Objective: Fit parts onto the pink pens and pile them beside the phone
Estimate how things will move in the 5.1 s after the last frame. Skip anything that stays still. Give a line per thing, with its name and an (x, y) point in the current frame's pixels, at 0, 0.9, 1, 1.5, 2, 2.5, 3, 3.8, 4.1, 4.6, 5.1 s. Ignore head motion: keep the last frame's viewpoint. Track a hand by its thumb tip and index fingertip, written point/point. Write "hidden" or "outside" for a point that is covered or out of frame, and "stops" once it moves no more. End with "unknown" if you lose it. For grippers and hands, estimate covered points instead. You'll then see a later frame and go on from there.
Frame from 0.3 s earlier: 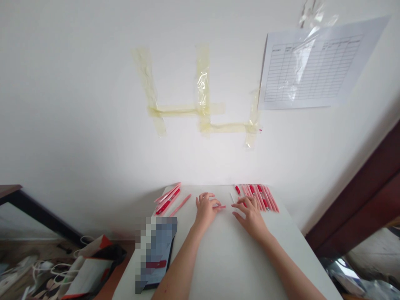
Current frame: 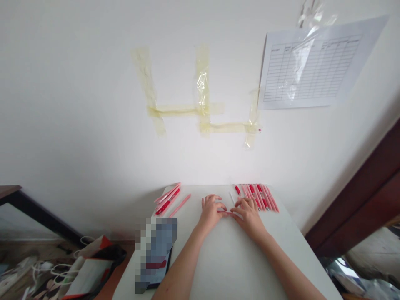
pink pen barrel: (223, 210) (222, 206) (222, 206) (223, 203) (220, 201) (220, 201) (218, 201) (217, 212) (218, 213) stops
left hand: (228, 214)/(226, 212) (218, 205)/(221, 201) (219, 205)/(222, 201) (218, 201)/(220, 198) (214, 197)/(215, 196) (216, 196)/(216, 196) (211, 196)/(212, 195) (212, 201)/(212, 202) (216, 202)/(215, 203) (221, 209)/(214, 210) (220, 210)/(217, 206)

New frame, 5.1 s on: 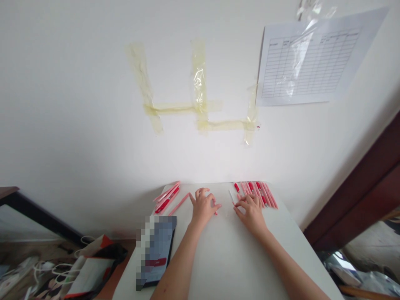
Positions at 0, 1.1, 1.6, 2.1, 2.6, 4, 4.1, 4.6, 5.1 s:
short pink pen tip section: (234, 206) hidden (228, 208) stops
right hand: (236, 207)/(236, 206) (230, 209)/(231, 209) (231, 210)/(230, 208) (230, 209)/(229, 207) (229, 208)/(229, 208) (238, 205)/(237, 204) (236, 207)/(235, 205) (227, 208)/(230, 205) (230, 207)/(231, 207)

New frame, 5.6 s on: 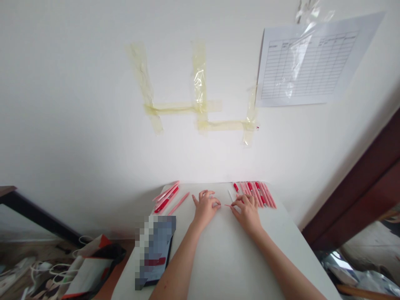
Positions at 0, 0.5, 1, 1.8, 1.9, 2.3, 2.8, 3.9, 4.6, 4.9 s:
pink pen barrel: hidden hidden hidden hidden hidden (212, 209) (218, 206) (224, 201) (217, 201) (217, 202)
short pink pen tip section: (227, 206) (228, 205) (228, 206) (227, 208) (227, 208) (231, 204) (233, 203) hidden (238, 198) (238, 198)
right hand: (232, 206)/(232, 205) (232, 206)/(232, 205) (232, 206)/(232, 205) (230, 207)/(229, 206) (230, 208)/(228, 206) (234, 205)/(233, 204) (236, 204)/(235, 203) (236, 202)/(234, 195) (242, 202)/(240, 202) (241, 204)/(239, 205)

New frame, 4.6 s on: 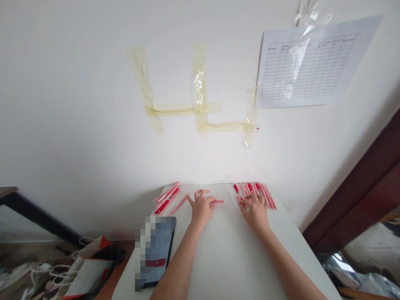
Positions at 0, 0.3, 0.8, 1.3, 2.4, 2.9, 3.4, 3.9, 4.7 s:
thin white pen refill: (231, 199) (231, 199) (231, 199) (231, 199) (228, 206) (230, 203) (231, 204) (230, 205) (228, 207)
left hand: (215, 205)/(217, 201) (213, 206)/(216, 202) (217, 206)/(219, 201) (233, 213)/(237, 204) (227, 211)/(232, 210) (227, 206)/(230, 206) (223, 203)/(225, 204) (226, 205)/(227, 206) (229, 207)/(229, 208)
right hand: (242, 203)/(241, 203) (241, 205)/(239, 206) (241, 206)/(240, 206) (241, 205)/(240, 206) (241, 207)/(241, 208) (241, 204)/(240, 204) (240, 203)/(239, 204) (237, 204)/(236, 205) (234, 206)/(233, 206)

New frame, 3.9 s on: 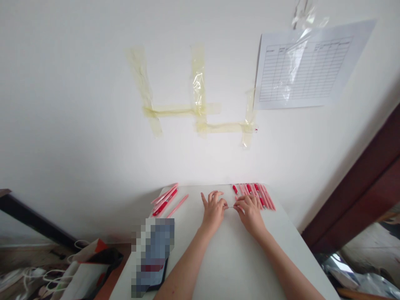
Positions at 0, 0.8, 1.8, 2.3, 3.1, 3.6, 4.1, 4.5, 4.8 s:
short pink pen tip section: (237, 201) (237, 201) (237, 201) (237, 201) (236, 200) (235, 204) (230, 206) (230, 205) (232, 205)
right hand: (236, 206)/(235, 206) (233, 208)/(232, 208) (241, 202)/(242, 205) (240, 203)/(241, 207) (246, 202)/(244, 201) (244, 202)/(242, 202) (238, 205)/(236, 205) stops

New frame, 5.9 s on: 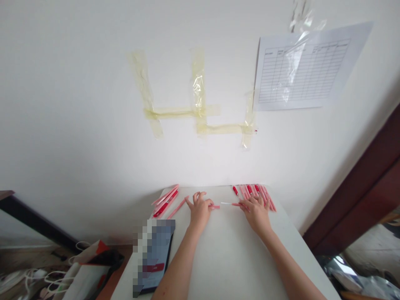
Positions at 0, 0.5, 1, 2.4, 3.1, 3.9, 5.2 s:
pink pen barrel: (215, 208) (216, 205) (222, 207) (224, 208) stops

